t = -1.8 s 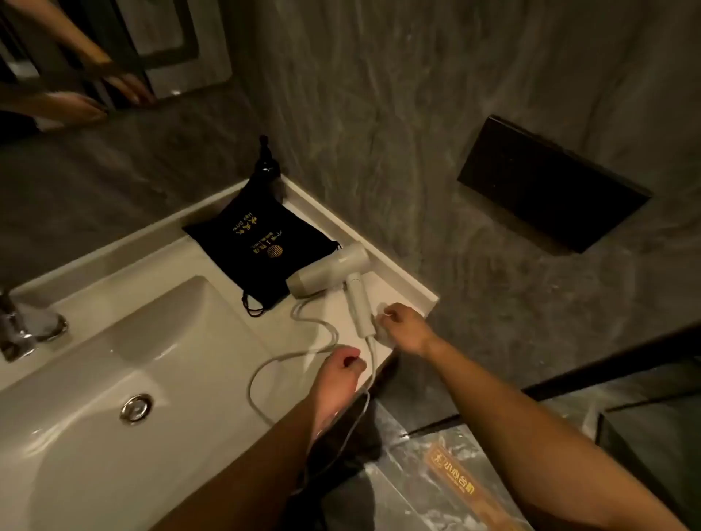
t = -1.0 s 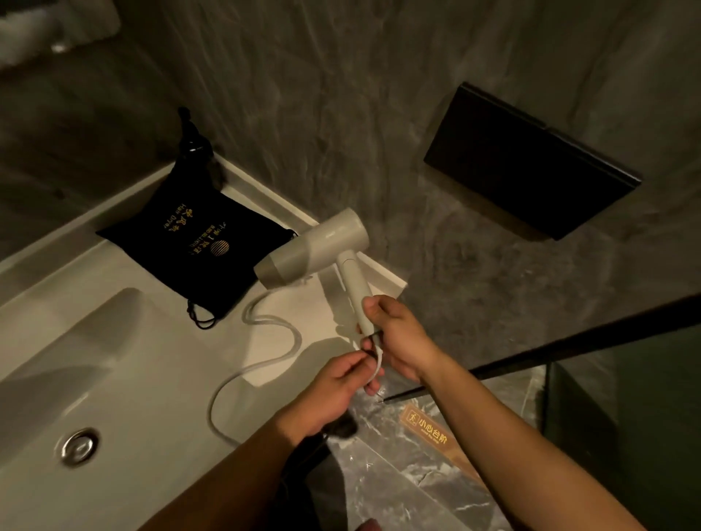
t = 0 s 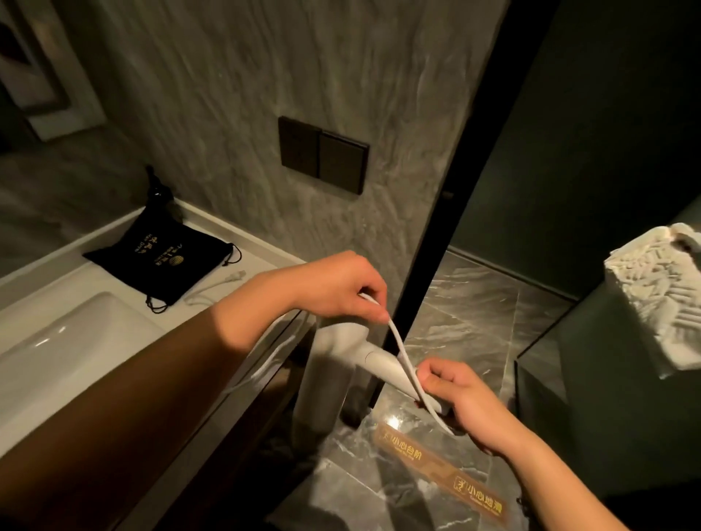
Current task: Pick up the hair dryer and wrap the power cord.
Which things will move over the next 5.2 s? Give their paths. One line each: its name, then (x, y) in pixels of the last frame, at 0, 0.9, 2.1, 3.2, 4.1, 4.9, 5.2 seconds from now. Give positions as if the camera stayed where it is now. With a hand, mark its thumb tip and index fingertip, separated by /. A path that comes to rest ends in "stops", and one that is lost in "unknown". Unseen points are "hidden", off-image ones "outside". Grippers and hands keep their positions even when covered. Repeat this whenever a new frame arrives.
white hair dryer with cord: (353, 356) (387, 298) (343, 333) (325, 332) (415, 228) (369, 248) (398, 251)
left hand: (387, 320)/(377, 319) (391, 327)/(380, 321) (409, 314)/(396, 307) (369, 298)/(365, 285) (374, 280)/(363, 295) (369, 290)/(370, 314) (341, 334)/(341, 351)
right hand: (416, 373)/(418, 393) (423, 337)/(422, 360) (407, 347)/(409, 371) (390, 340)/(392, 358) (468, 274)/(455, 288) (439, 289)/(416, 298) (452, 295)/(439, 305)

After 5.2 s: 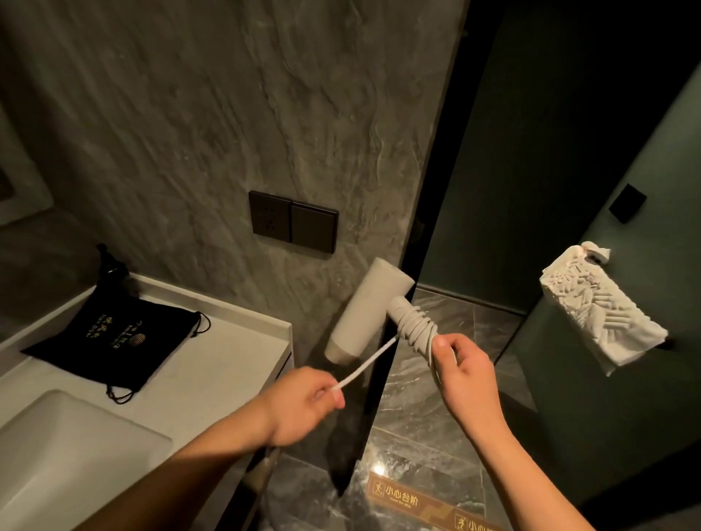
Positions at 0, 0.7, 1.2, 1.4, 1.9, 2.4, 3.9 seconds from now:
white hair dryer with cord: (383, 305) (329, 373) (399, 280) (383, 305) (335, 382) (386, 300) (359, 328)
left hand: (343, 393)/(345, 410) (340, 316)/(337, 324) (358, 363)/(364, 376) (366, 347)/(351, 358) (354, 328)/(354, 321) (360, 387)/(374, 402) (360, 387)/(354, 395)
right hand: (437, 339)/(427, 349) (416, 366)/(397, 386) (459, 329)/(436, 336) (437, 342)/(426, 354) (419, 372)/(406, 394) (442, 346)/(423, 350) (400, 353)/(395, 370)

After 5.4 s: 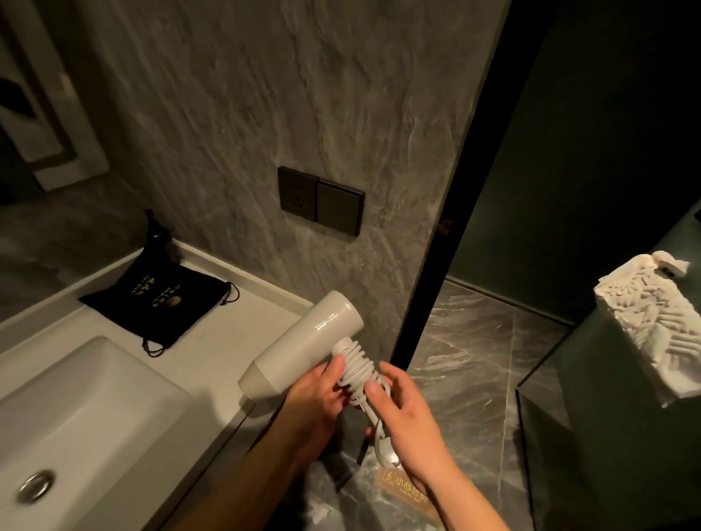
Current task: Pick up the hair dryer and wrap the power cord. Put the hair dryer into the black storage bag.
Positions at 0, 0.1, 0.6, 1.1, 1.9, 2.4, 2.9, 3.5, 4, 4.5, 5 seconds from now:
white hair dryer with cord: (325, 343) (317, 348) (278, 317) (282, 314) (315, 349) (286, 374) (268, 388) (266, 371) (282, 361) (266, 357) (263, 360)
black drawstring bag with gold print: (159, 297) (159, 297) (159, 297) (153, 286) (212, 329) (218, 342) (211, 344) (212, 339) (229, 332) (217, 324) (206, 332)
left hand: (342, 359)/(354, 357) (338, 363)/(351, 365) (289, 332)/(297, 330) (201, 312)/(185, 307) (245, 345)/(244, 346) (250, 361)/(250, 359) (250, 354)/(247, 356) (230, 360)/(239, 356) (228, 367)/(239, 349) (211, 359)/(204, 359) (196, 369)/(193, 368)
right hand: (366, 385)/(367, 371) (353, 389)/(348, 370) (293, 344)/(292, 350) (284, 335)/(288, 347) (322, 375)/(326, 379) (295, 385)/(303, 403) (296, 397)/(300, 410) (290, 372)/(295, 387) (278, 361)/(289, 381) (265, 352)/(263, 359) (263, 351)/(263, 358)

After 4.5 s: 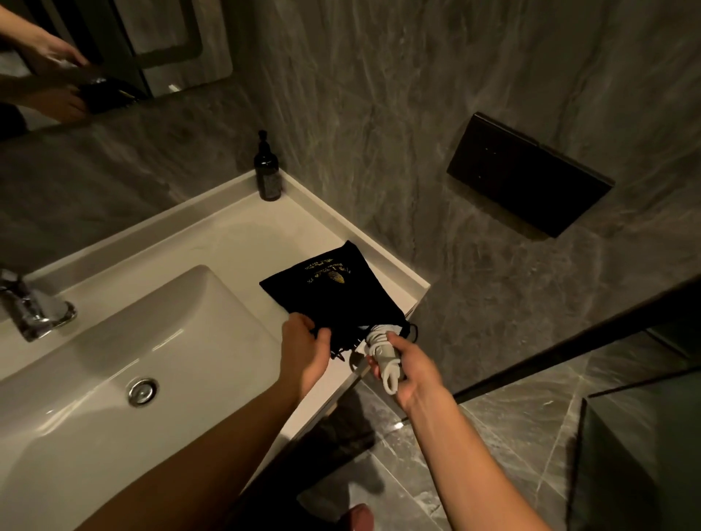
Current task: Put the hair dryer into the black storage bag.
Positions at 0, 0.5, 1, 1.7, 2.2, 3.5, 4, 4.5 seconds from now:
white hair dryer with cord: (381, 343) (377, 344) (350, 347) (330, 338) (324, 320) hidden hidden hidden
black drawstring bag with gold print: (334, 292) (319, 298) (308, 299) (297, 288) (305, 282) (347, 262) (347, 254) (344, 253)
left hand: (324, 331)/(316, 328) (308, 340)/(304, 336) (330, 354)/(321, 357) (306, 347)/(302, 349) (272, 315)/(279, 316) (279, 223)/(288, 224) (245, 222)/(261, 220) (238, 194)/(245, 208)
right hand: (383, 338)/(374, 342) (380, 336)/(375, 340) (354, 332)/(345, 339) (369, 317)/(386, 303) (384, 290)/(388, 301) (453, 239)/(453, 254) (483, 237)/(471, 247) (496, 231)/(495, 239)

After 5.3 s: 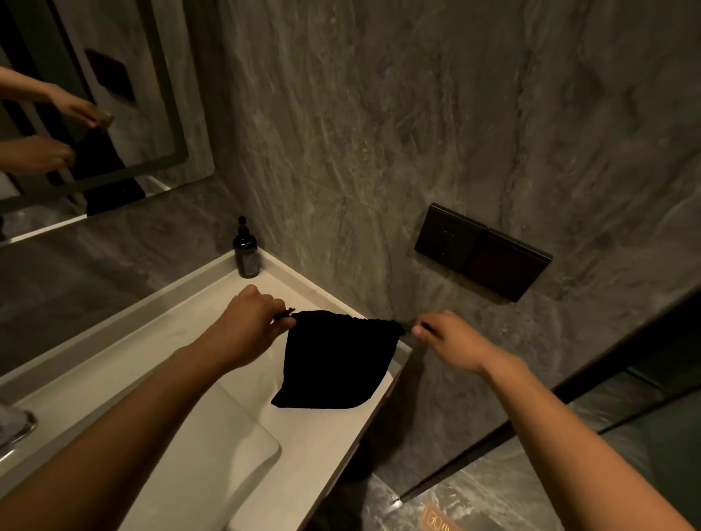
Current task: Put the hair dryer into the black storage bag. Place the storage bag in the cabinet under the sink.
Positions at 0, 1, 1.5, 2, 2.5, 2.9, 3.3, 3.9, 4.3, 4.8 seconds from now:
black drawstring bag with gold print: (334, 358) (335, 389) (328, 420) (345, 438) outside outside outside (356, 520) (344, 509) outside
left hand: (295, 318)/(284, 327) (327, 349)/(316, 362) (340, 439)/(339, 436) (328, 469)/(337, 484) (389, 528)/(374, 496) outside/(339, 523) outside/(310, 509) outside/(312, 519) stops
right hand: (414, 327)/(422, 340) (400, 363)/(393, 373) (354, 436)/(338, 444) (366, 483)/(362, 477) outside/(475, 525) outside (399, 517)/(396, 509) (350, 466)/(351, 459) (337, 454)/(338, 449) (336, 516)/(354, 489)

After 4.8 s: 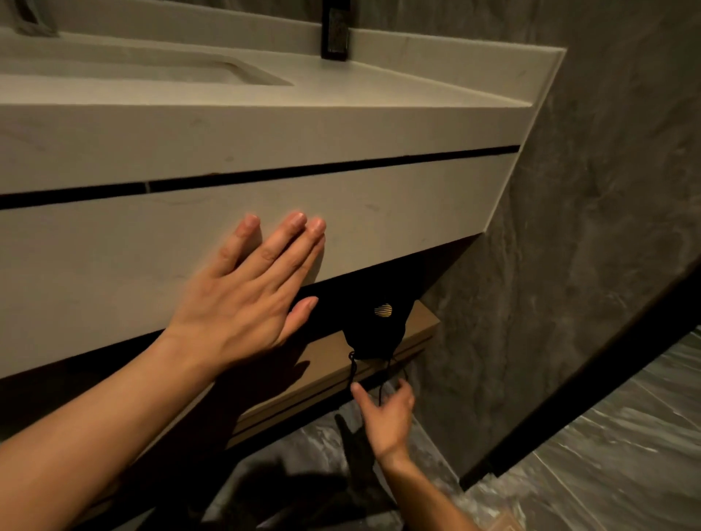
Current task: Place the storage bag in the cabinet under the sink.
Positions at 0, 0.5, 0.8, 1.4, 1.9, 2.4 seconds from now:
right hand: (357, 387)/(396, 379) (345, 385)/(393, 379) (352, 381)/(362, 381) (401, 373)/(400, 379) (391, 343)/(405, 332) (405, 326)/(407, 319)

